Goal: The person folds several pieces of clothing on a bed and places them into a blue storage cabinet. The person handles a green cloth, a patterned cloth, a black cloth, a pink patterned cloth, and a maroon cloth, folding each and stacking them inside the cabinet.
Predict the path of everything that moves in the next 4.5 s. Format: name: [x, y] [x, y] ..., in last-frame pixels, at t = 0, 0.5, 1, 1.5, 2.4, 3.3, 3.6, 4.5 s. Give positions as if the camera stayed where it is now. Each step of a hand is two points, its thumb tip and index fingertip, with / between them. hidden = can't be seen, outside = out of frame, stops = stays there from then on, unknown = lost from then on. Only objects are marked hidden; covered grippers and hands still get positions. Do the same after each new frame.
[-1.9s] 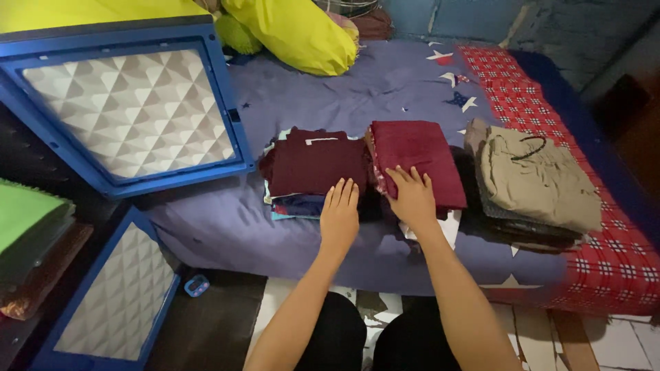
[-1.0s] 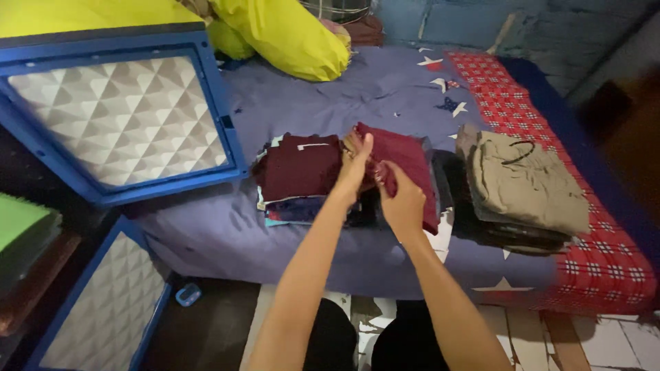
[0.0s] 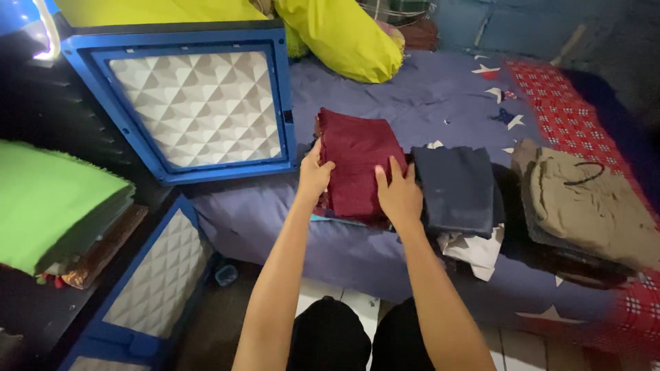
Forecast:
left hand: [337, 163]/[330, 134] [327, 167]/[317, 148] [337, 169]/[334, 148] [351, 170]/[343, 152] [352, 153]/[341, 141] [356, 161]/[349, 148] [358, 162]/[348, 149] [384, 175]/[380, 162]
right hand: [377, 168]/[392, 159] [379, 177]/[385, 172] [379, 169]/[388, 154] [364, 161]/[368, 150] [359, 156]/[369, 144] [362, 161]/[365, 150] [381, 162]/[393, 161] [394, 165]/[405, 170]

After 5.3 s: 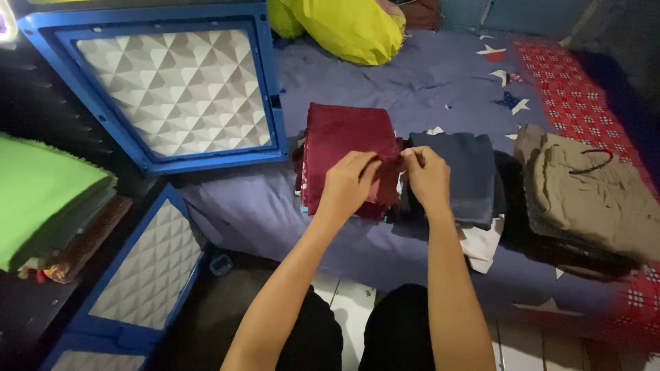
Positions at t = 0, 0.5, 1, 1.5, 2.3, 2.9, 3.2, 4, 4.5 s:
left hand: [379, 164]/[377, 157] [364, 154]/[351, 136] [384, 187]/[376, 150] [327, 156]/[328, 152] [313, 180]/[307, 185] [312, 168]/[310, 175] [308, 172]/[310, 171] [331, 173]/[328, 155] [349, 151]/[342, 133]
right hand: [405, 154]/[402, 155] [393, 153]/[393, 150] [391, 149]/[391, 152] [358, 165]/[366, 163] [387, 143]/[387, 138] [327, 187]/[328, 172] [379, 142]/[382, 136] [358, 155]/[362, 144] [359, 159]/[358, 141]

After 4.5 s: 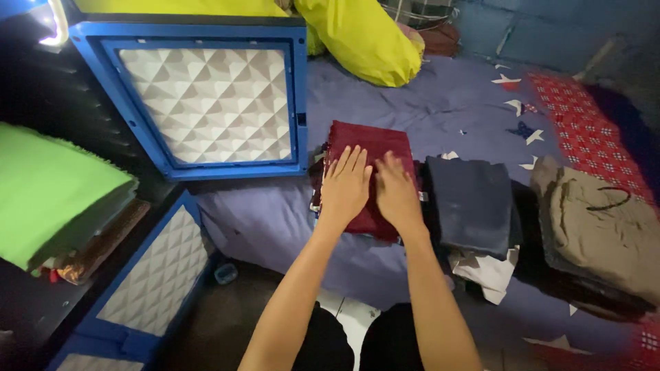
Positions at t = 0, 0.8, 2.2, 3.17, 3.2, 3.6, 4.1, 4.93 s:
left hand: [369, 170]/[363, 152] [369, 178]/[366, 167] [356, 193]/[354, 166] [341, 181]/[325, 174] [340, 181]/[325, 175] [338, 182]/[322, 187] [333, 168]/[327, 174] [337, 183]/[334, 160]
right hand: [378, 178]/[378, 160] [395, 175]/[402, 161] [362, 171]/[365, 157] [400, 175]/[406, 169] [402, 176]/[407, 169] [407, 177]/[405, 170] [411, 171]/[406, 160] [405, 180]/[403, 164]

